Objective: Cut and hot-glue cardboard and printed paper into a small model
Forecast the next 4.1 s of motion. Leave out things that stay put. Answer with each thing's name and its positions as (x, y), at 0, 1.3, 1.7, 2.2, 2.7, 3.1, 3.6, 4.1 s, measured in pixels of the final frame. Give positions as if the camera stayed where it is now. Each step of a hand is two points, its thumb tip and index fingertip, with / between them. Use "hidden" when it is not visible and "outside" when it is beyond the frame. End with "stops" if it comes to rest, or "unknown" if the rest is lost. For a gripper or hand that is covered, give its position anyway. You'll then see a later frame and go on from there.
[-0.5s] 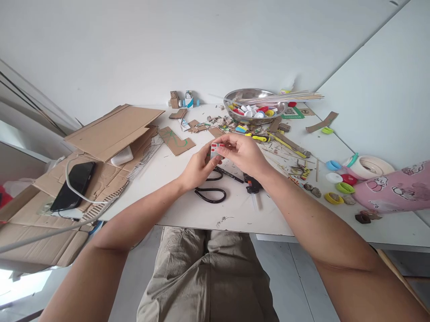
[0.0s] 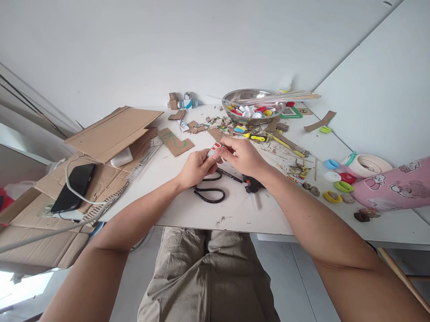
left hand: (227, 153)/(217, 166) (217, 148)/(195, 156) (219, 148)/(204, 149) (216, 149)/(205, 147) (213, 150)/(203, 149) (211, 151)/(200, 151) (214, 148)/(203, 151) (221, 148)/(210, 153)
right hand: (207, 149)/(223, 156) (207, 151)/(215, 154) (210, 148)/(219, 148) (211, 150)/(217, 148) (212, 150)/(219, 150) (212, 152)/(221, 154) (209, 150)/(220, 149) (207, 149)/(216, 151)

